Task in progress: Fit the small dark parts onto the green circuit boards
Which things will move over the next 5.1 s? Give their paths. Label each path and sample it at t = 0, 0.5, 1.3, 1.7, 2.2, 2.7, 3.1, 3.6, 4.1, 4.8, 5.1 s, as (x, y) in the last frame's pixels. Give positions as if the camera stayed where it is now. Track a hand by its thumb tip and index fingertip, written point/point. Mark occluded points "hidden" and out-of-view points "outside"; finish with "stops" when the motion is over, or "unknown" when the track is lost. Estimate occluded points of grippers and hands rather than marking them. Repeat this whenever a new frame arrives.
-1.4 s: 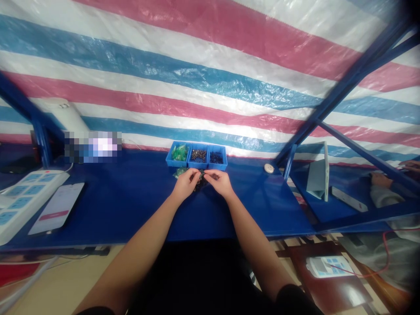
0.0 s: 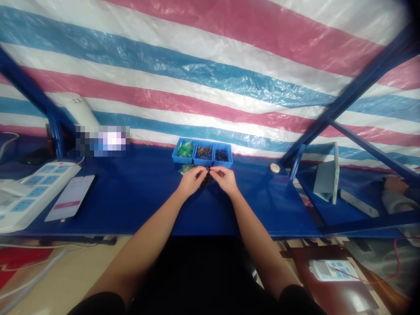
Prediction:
small dark part: hidden hidden (218, 169) (218, 170) (213, 171) (210, 171) stops
right hand: (212, 172)/(211, 169) (219, 166)/(219, 163) (219, 172)/(217, 167) (221, 170)/(216, 166) (215, 169)/(214, 168) (211, 172)/(211, 170) stops

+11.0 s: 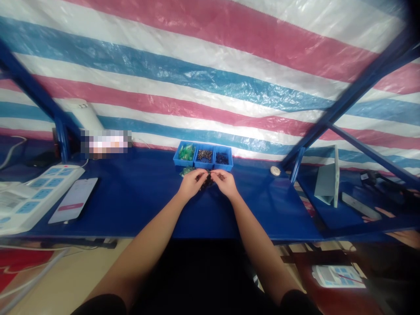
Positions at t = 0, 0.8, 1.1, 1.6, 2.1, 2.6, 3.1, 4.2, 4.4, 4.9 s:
small dark part: hidden hidden hidden hidden hidden hidden hidden hidden (221, 166) (214, 177)
right hand: (212, 174)/(210, 173) (212, 175)/(211, 171) (212, 175)/(211, 173) (212, 175)/(211, 172) (213, 175)/(211, 173) (213, 176)/(211, 173) (213, 175)/(211, 171) (220, 168)/(221, 158) (224, 169)/(221, 163) (216, 181)/(213, 178)

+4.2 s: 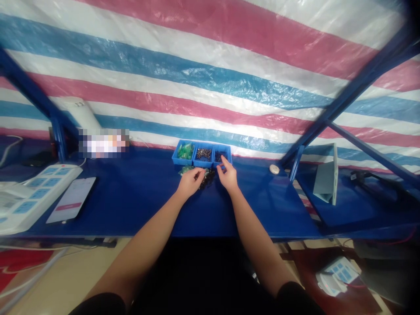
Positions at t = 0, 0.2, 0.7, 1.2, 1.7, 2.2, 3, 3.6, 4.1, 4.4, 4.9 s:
small dark part: hidden (220, 165) (213, 176) (212, 171) stops
right hand: (219, 167)/(220, 156) (223, 167)/(220, 162) (215, 179)/(212, 177) (215, 172)/(211, 171) stops

